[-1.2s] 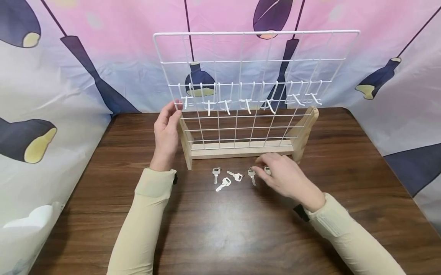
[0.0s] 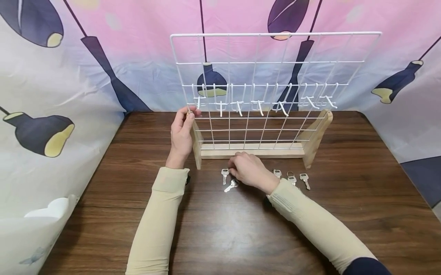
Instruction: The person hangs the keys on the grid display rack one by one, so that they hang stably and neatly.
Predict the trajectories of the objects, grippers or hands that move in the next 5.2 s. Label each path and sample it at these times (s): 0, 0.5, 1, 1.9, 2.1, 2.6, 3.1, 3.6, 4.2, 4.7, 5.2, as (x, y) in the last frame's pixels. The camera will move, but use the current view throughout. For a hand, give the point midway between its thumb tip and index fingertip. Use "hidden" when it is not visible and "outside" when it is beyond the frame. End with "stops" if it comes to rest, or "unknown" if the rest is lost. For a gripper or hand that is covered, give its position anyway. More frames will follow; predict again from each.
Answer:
silver key with ring: (225, 176) (225, 176) (224, 177) (215, 164) (212, 157) (204, 139) (195, 131) (192, 125) (193, 124) (194, 122) (197, 119)
right hand: (225, 170) (226, 171) (223, 170) (210, 159) (206, 152) (202, 133) (196, 125) (195, 119) (194, 116) (193, 115) (197, 117)

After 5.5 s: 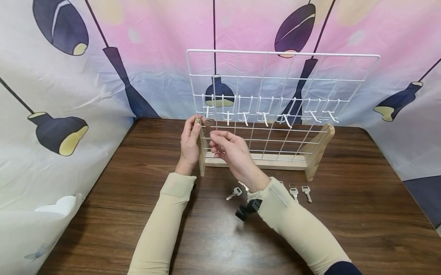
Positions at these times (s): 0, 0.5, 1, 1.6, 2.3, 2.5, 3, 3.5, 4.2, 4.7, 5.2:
right hand: (205, 136) (219, 159) (231, 185) (229, 192) stops

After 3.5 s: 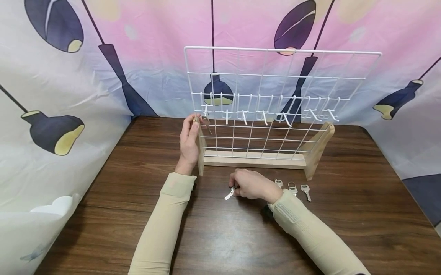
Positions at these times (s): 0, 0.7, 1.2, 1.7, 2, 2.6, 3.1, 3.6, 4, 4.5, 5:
silver key with ring: (230, 193) (230, 193) (231, 194) (231, 193) (231, 193) (233, 194) (232, 194) (230, 193) (226, 186) (221, 173) (221, 165)
right hand: (228, 192) (228, 193) (227, 191) (227, 191) (227, 189) (227, 186) (223, 185) (220, 184) (219, 178) (215, 169) (217, 156)

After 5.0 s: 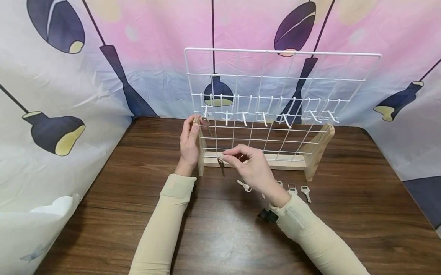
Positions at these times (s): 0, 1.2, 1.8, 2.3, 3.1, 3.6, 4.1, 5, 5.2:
silver key with ring: (221, 166) (230, 146) (231, 142) (230, 140) (228, 130) stops
right hand: (217, 157) (224, 134) (224, 129) (225, 128) (237, 141) (235, 177) (246, 185) (250, 189) (249, 189)

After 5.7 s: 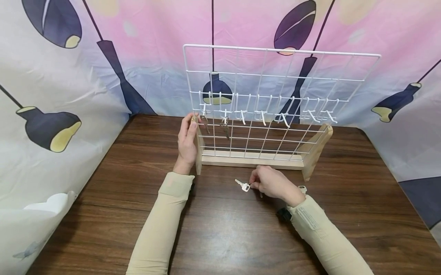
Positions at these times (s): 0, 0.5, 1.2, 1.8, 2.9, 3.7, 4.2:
silver key with ring: (243, 185) (241, 185) (240, 181) (241, 178) (243, 157) (246, 141) (245, 135)
right hand: (247, 187) (242, 184) (238, 181) (237, 176) (242, 153) (243, 138) (242, 132)

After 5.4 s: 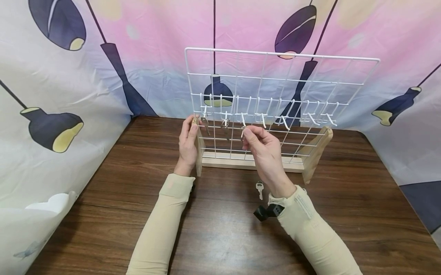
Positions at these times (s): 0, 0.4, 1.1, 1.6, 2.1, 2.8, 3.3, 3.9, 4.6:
right hand: (240, 131) (240, 131) (240, 131) (245, 137) (247, 148) (248, 161) (255, 182) (256, 187) (255, 187)

